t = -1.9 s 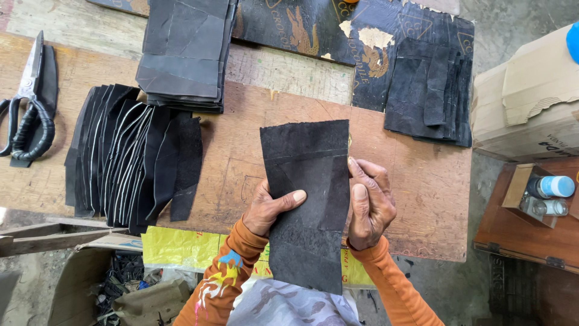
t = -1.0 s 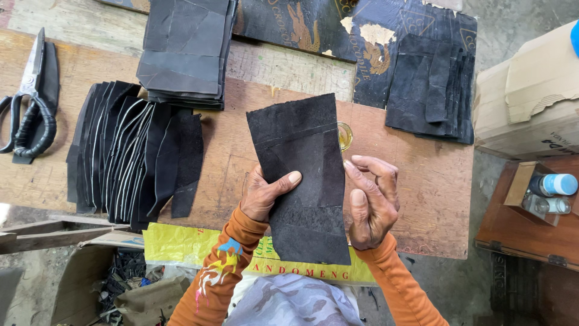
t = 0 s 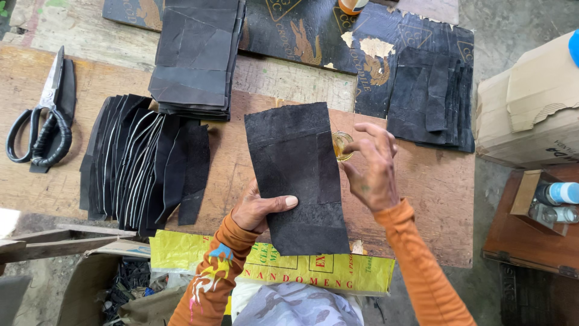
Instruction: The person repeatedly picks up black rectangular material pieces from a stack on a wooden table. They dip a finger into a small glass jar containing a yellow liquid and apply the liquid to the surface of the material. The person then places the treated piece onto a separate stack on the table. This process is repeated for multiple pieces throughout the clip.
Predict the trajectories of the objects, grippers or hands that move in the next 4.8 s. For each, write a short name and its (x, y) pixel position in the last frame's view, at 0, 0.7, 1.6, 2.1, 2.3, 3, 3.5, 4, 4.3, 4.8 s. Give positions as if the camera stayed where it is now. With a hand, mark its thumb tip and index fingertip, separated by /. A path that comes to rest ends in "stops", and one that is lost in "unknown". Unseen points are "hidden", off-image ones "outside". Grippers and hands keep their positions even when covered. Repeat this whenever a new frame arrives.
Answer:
wide black leather panel: (297, 178) (300, 177) (294, 167) (304, 187) (308, 194) (310, 208) (306, 197) (280, 172) (280, 171) (277, 175)
left hand: (292, 202)/(291, 171) (292, 200)/(297, 168) (290, 193)/(295, 162) (295, 209)/(309, 182) (296, 218)/(312, 188) (297, 229)/(315, 201) (295, 220)/(309, 194) (276, 186)/(269, 156) (274, 189)/(268, 160) (273, 216)/(272, 173)
right hand: (339, 164)/(344, 150) (352, 197)/(345, 164) (347, 209)/(336, 174) (355, 198)/(352, 159) (360, 191)/(357, 152) (372, 184)/(379, 139) (358, 192)/(358, 149) (363, 180)/(342, 178) (360, 163)/(334, 149) (360, 162)/(340, 154)

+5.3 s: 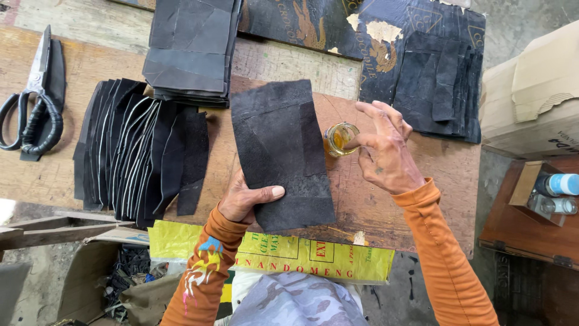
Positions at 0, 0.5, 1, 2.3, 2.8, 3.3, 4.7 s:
wide black leather panel: (283, 154) (287, 142) (282, 142) (276, 135) (277, 138) (315, 180) (439, 74)
left hand: (280, 192)/(277, 156) (286, 182)/(286, 146) (282, 181)/(281, 145) (276, 170)/(271, 133) (276, 171)/(272, 136) (289, 208)/(305, 173) (423, 81)/(423, 50)
right hand: (363, 156)/(347, 151) (345, 185)/(341, 155) (346, 192)/(336, 163) (338, 216)/(337, 184) (343, 226)/(331, 190) (434, 168)/(441, 126) (471, 133)/(506, 110)

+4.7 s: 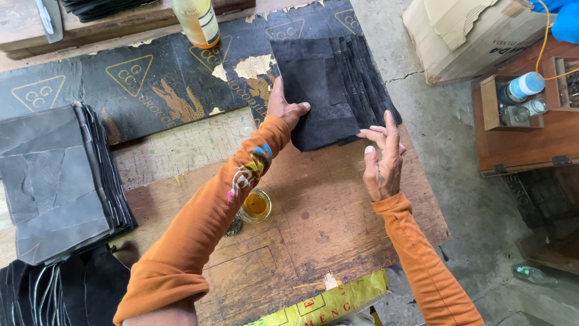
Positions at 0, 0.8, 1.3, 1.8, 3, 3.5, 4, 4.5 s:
wide black leather panel: (317, 92) (312, 100) (302, 109) stops
narrow black leather strip: hidden hidden hidden (106, 294) (203, 279) (198, 293) (221, 267) (227, 264)
left hand: (308, 104)/(292, 74) (290, 105)/(276, 99) (64, 269)/(50, 258) (122, 300)/(89, 304) (177, 307)/(150, 284) (193, 297)/(193, 274) (190, 284)/(188, 272) (208, 277)/(209, 268)
right hand: (370, 147)/(388, 111) (350, 135)/(345, 86) (262, 247)/(239, 248) (261, 244)/(244, 248) (229, 284)/(241, 227) (217, 325)/(222, 263) (268, 259)/(275, 205) (273, 249)/(276, 203)

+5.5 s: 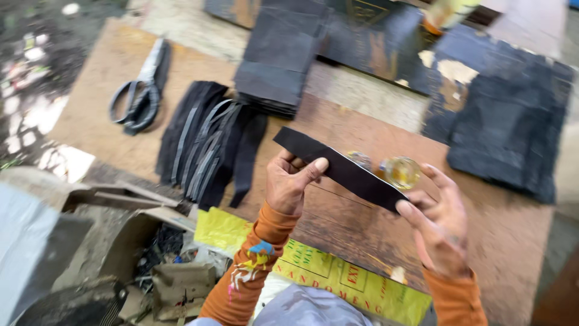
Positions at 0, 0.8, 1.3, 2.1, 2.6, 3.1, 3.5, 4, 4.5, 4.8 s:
bundle of black leather strips: (210, 147) (210, 147) (205, 138) (229, 141) (287, 177) (308, 172) (301, 170) stops
narrow black leather strip: (342, 169) (214, 56) (225, 72) stops
narrow black leather strip: (248, 158) (248, 158) (248, 158) hidden hidden (337, 190) (331, 184) (338, 187) (353, 181) (365, 221)
left hand: (320, 162)/(314, 151) (190, 64)/(207, 65) (232, 145)/(172, 114) (260, 173)/(200, 133) (305, 216)/(255, 172) (317, 192)/(289, 163) (326, 215)/(314, 196) (323, 238)/(336, 225) (345, 190)/(352, 179) (365, 190)/(353, 173)
right hand: (404, 208)/(425, 170) (384, 200)/(399, 172) (377, 200)/(391, 174) (256, 188)/(277, 146) (346, 205)/(375, 179) (344, 206)/(357, 172) (427, 197)/(408, 179) (414, 204)/(401, 186) (432, 200)/(413, 191) (430, 200)/(412, 192)

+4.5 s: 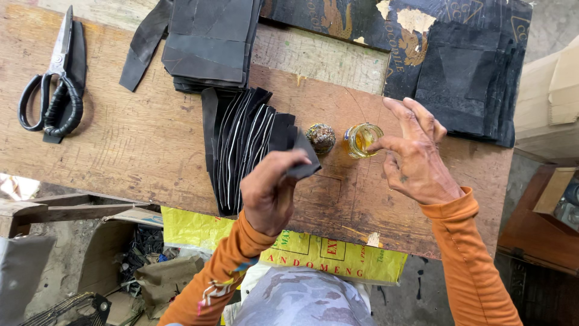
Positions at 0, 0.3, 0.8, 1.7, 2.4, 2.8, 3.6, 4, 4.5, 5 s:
narrow black leather strip: (305, 156) (325, 193) (332, 202) (343, 211) (344, 195) (347, 194) (356, 176) (355, 172) (352, 163) (360, 147)
left hand: (298, 166)/(302, 155) (321, 161)/(307, 144) (336, 180)/(337, 141) (353, 187)/(360, 141) (348, 176)/(352, 128) (346, 157)/(344, 144) (364, 178)/(361, 117) (365, 172)/(357, 111) (355, 165)/(343, 111) (362, 168)/(363, 124)
right hand: (392, 159)/(373, 152) (390, 159)/(371, 153) (373, 165)/(369, 155) (375, 186)/(375, 151) (364, 193)/(365, 161) (400, 200)/(394, 173) (383, 197)/(382, 154) (375, 204)/(375, 164) (410, 216)/(386, 195) (376, 196)/(381, 149)

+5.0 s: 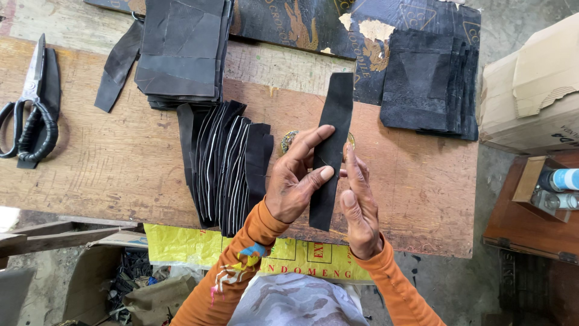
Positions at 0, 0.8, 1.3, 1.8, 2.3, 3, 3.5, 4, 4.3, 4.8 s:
narrow black leather strip: (330, 151) (325, 144) (319, 146) (318, 136) (318, 131) (309, 127) (315, 132) (318, 134) (328, 151) (321, 147)
left hand: (332, 170)/(330, 129) (328, 171)/(320, 124) (316, 166)/(314, 135) (318, 182)/(312, 124) (324, 183)/(312, 115) (319, 176)/(302, 112) (321, 183)/(309, 116) (325, 185)/(310, 118) (324, 204)/(322, 136) (318, 174)/(315, 134)
right hand: (348, 196)/(350, 152) (357, 191)/(351, 149) (361, 154)/(356, 142) (340, 161)/(347, 150) (337, 194)/(332, 162) (331, 201)/(331, 181) (341, 194)/(332, 164) (341, 205)/(331, 172) (343, 181)/(339, 146) (337, 187)/(333, 156)

